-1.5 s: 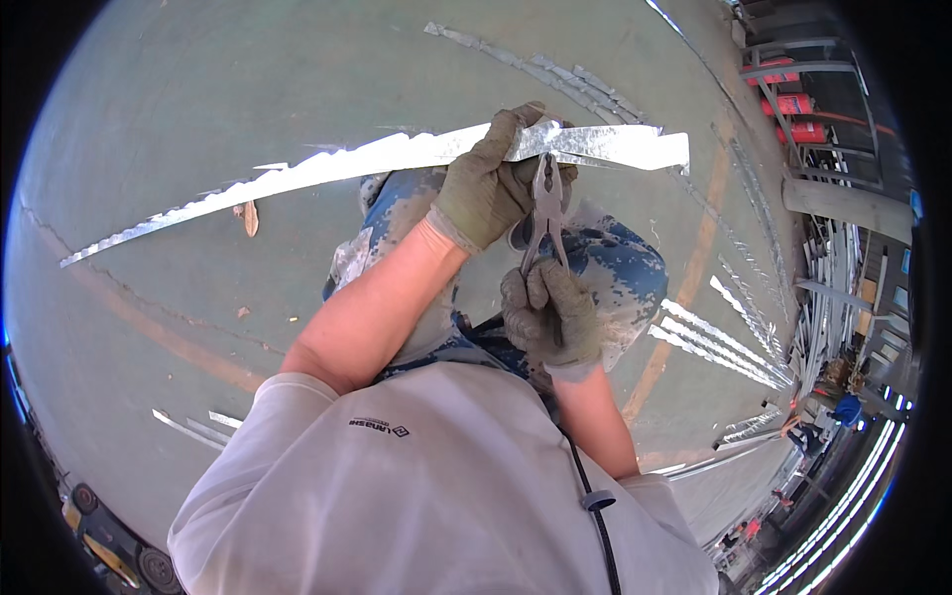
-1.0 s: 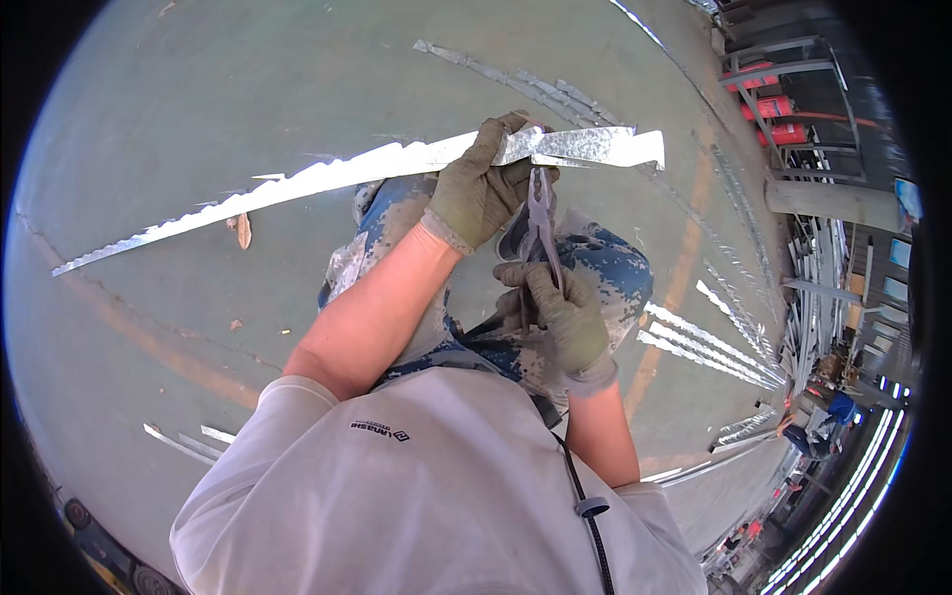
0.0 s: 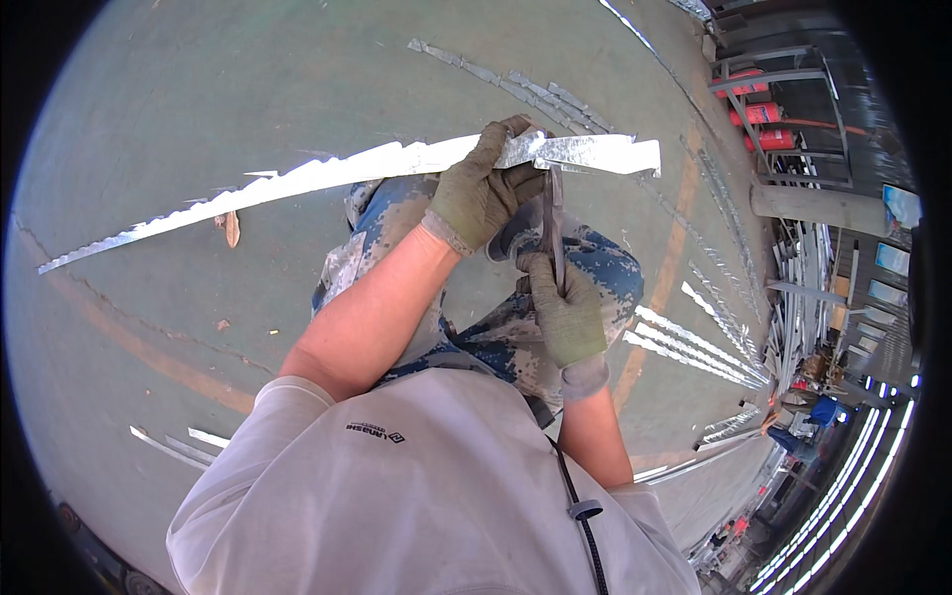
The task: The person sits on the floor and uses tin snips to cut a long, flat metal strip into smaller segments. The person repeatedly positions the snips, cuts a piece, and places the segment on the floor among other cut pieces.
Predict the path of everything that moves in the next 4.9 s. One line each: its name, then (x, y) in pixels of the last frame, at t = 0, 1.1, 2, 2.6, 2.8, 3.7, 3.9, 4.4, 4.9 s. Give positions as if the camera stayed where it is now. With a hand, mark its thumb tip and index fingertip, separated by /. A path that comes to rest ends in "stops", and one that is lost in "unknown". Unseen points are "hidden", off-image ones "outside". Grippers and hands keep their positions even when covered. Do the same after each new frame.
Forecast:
long jagged metal strip: (399, 159) (406, 160) (398, 159) (379, 161) (385, 164) (386, 158) (437, 131) (511, 169) (448, 177)
steel pliers (snips): (555, 226) (554, 226) (573, 211) (574, 208) (567, 209) (561, 189) (613, 197) (667, 237) (646, 251)
left hand: (489, 126)/(524, 125) (503, 128)/(533, 130) (530, 128)/(548, 128) (530, 132)/(547, 135) (532, 136)/(548, 131) (484, 113)/(502, 118) (544, 89)/(559, 102) (624, 162)/(636, 171) (560, 251)/(562, 213)
right hand: (532, 262)/(523, 266) (526, 261)/(526, 260) (562, 248)/(586, 245) (564, 242)/(587, 235) (554, 242)/(580, 229) (561, 247)/(578, 230) (605, 251)/(623, 235) (651, 288)/(676, 267) (628, 288)/(648, 273)

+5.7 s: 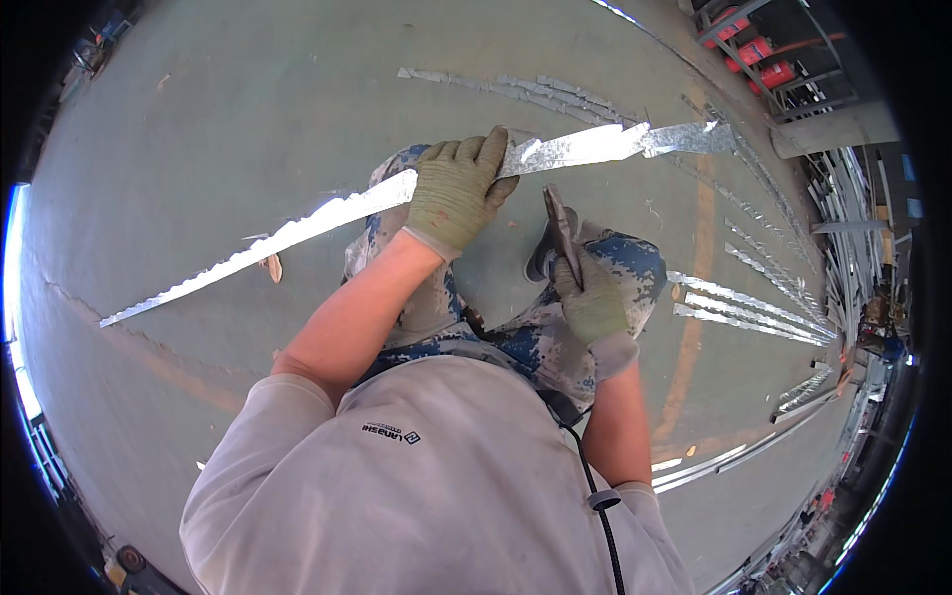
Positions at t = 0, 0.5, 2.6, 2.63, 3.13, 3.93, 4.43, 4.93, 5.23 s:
steel pliers (snips): (562, 235) (557, 228) (560, 234) (559, 235) (552, 229) (552, 223) (557, 221) (563, 222) (574, 217)
left hand: (510, 179)/(500, 134) (505, 179)/(508, 131) (502, 190)/(510, 140) (502, 192)/(510, 141) (496, 184)/(503, 138) (501, 173)/(504, 136) (504, 176)/(507, 136) (507, 182)/(515, 139) (510, 182)/(524, 144)
right hand: (556, 262)/(562, 248) (554, 255)/(566, 234) (556, 260)/(543, 278) (557, 261)/(543, 279) (556, 257)/(528, 270) (543, 247)/(534, 243) (542, 247)/(535, 245) (546, 257)/(541, 256) (564, 251)/(572, 244)

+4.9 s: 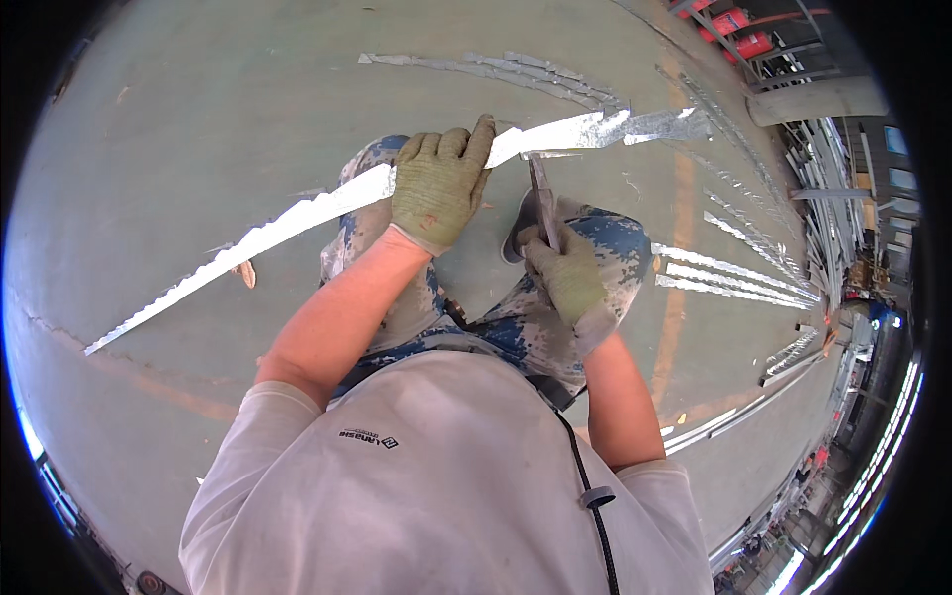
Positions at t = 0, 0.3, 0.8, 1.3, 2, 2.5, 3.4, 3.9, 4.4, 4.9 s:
long jagged metal strip: (379, 181) (382, 181) (376, 175) (379, 178) (383, 174) (390, 171) (350, 189) (309, 213) (311, 216) (334, 196)
steel pliers (snips): (544, 205) (555, 199) (564, 190) (563, 192) (558, 184) (577, 204) (574, 100) (582, 105) (620, 118) (670, 139)
left hand: (483, 167)/(490, 121) (486, 166)/(499, 126) (505, 156)/(513, 130) (495, 159)/(506, 124) (497, 152)/(507, 118) (485, 155)/(497, 111) (472, 158)/(469, 107) (309, 232)/(264, 186) (311, 241)/(267, 191) (309, 215)/(307, 161)
right hand: (528, 244)/(523, 242) (546, 235)/(554, 226) (555, 222)/(579, 221) (555, 228)/(574, 222) (559, 222)/(583, 205) (562, 236)/(579, 217) (542, 96)/(532, 95) (547, 94)/(542, 84) (588, 91)/(577, 76) (645, 118)/(629, 100)

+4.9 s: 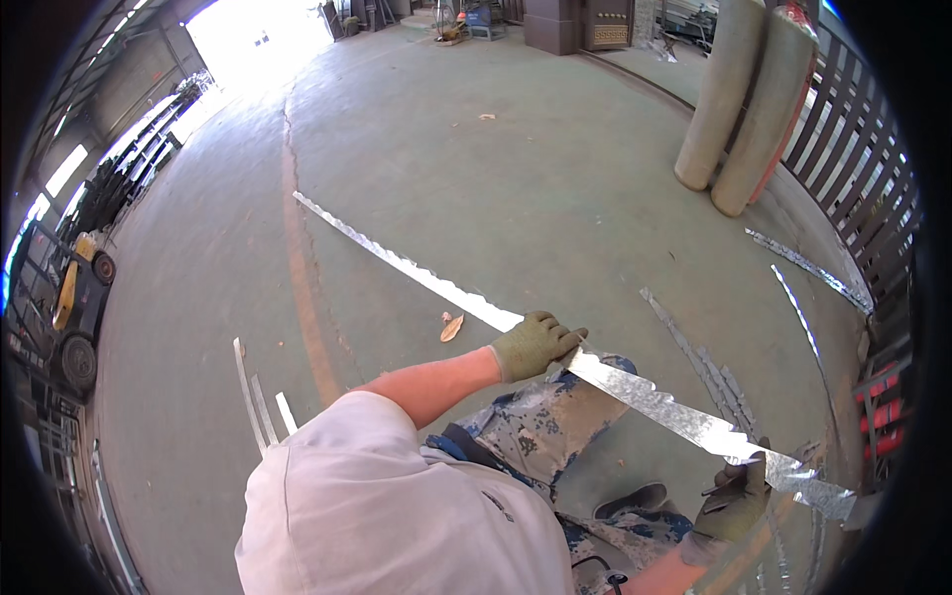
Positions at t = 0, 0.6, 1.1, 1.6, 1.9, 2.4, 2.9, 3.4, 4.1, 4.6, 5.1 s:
long jagged metal strip: (583, 364) (574, 338) (627, 385) (651, 405) (659, 408) (651, 406) (651, 412) (653, 416) (659, 421) (669, 431) (674, 430)
steel pliers (snips): (766, 476) (749, 522) (748, 533) (727, 541) (684, 560) (672, 514) (676, 518) stops
left hand: (551, 356)/(582, 330) (607, 376)/(630, 359) (624, 394)/(652, 383) (639, 413)/(670, 383) (640, 439)/(651, 417) (704, 437)/(711, 457) (714, 442)/(722, 464) stops
right hand: (762, 454)/(762, 441) (760, 511)/(760, 498) (764, 519)/(763, 511) (751, 532)/(747, 519) (680, 549)/(677, 538) (650, 522)/(650, 515) (658, 526)/(663, 523) (662, 527)/(663, 526) (663, 529)/(657, 534) (666, 527)/(646, 533) (673, 523)/(646, 525)

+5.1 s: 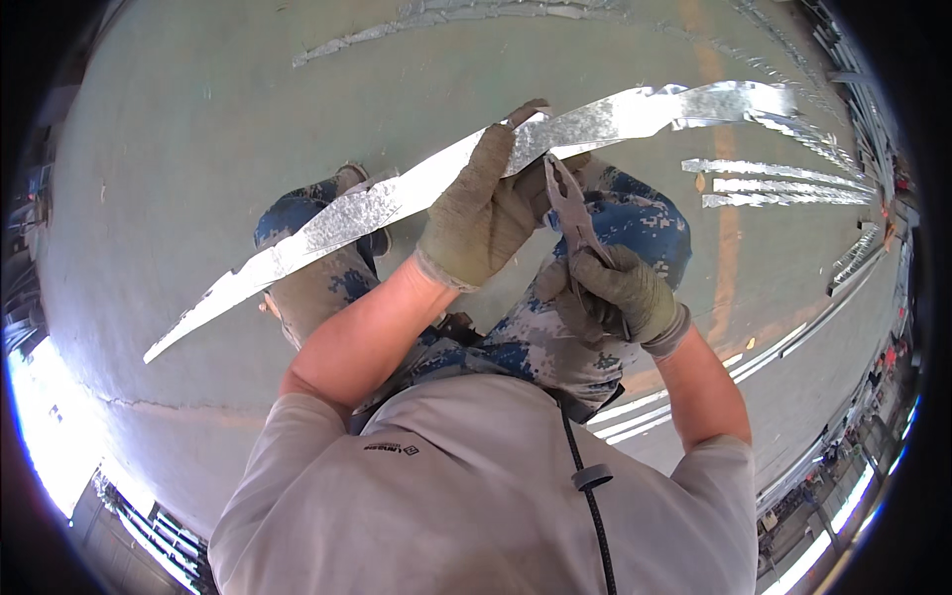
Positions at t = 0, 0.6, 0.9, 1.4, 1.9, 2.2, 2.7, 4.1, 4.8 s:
long jagged metal strip: (409, 190) (392, 192) (391, 189) (388, 193) (390, 191) (392, 189) (395, 173) (338, 200) (319, 226)
steel pliers (snips): (576, 226) (592, 215) (595, 206) (596, 219) (594, 217) (588, 205) (579, 182) (593, 191) (485, 233)
left hand: (487, 126)/(546, 109) (485, 128)/(545, 104) (492, 125)/(549, 102) (497, 127)/(551, 101) (498, 125)/(551, 102) (505, 128)/(550, 105) (525, 126)/(546, 113) (387, 160)/(417, 134) (360, 166)/(417, 138)
right hand: (580, 259)/(552, 290) (577, 248)/(564, 243) (579, 237)/(571, 232) (564, 275)/(558, 239) (566, 262)/(564, 242) (564, 251)/(558, 246) (574, 220)/(590, 206) (580, 234)/(595, 219) (479, 276)/(489, 251)

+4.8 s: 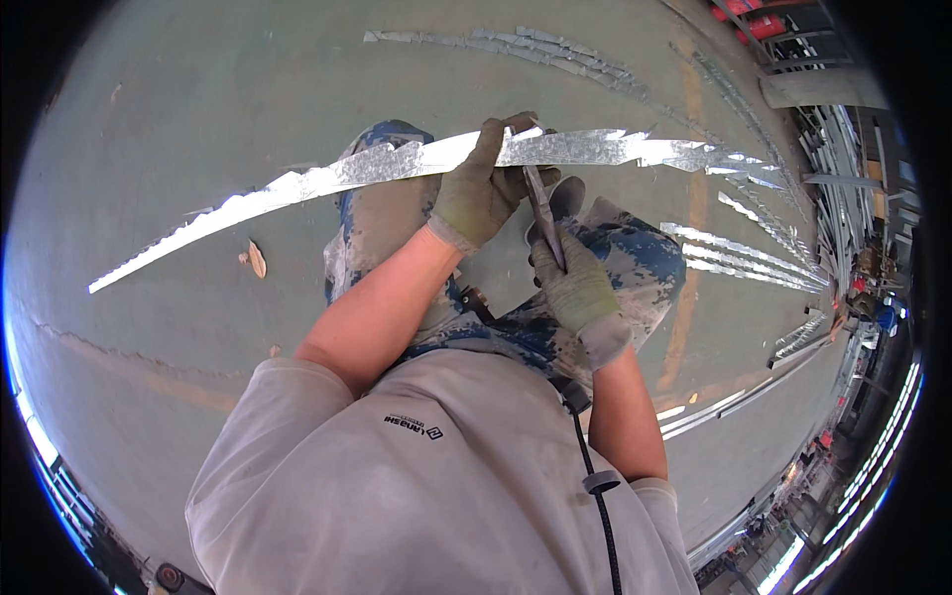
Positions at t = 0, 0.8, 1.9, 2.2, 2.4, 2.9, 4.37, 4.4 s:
long jagged metal strip: (416, 159) (424, 158) (429, 156) (422, 157) (420, 157) (419, 157) (437, 145) (437, 143)
steel pliers (snips): (544, 217) (545, 214) (553, 216) (555, 215) (553, 209) (554, 208) (566, 188) (565, 190)
left hand: (487, 122)/(531, 123) (489, 124)/(532, 124) (490, 121)/(528, 119) (491, 123)/(529, 122) (492, 124)/(531, 121) (499, 125)/(531, 121) (529, 114)/(553, 111) (526, 115)/(551, 111)
right hand: (535, 248)/(538, 235) (534, 241)/(530, 254) (541, 240)/(526, 236) (540, 235)/(532, 230) (536, 229)/(530, 233) (531, 239)/(528, 242) (559, 228)/(573, 215) (556, 229)/(569, 216)

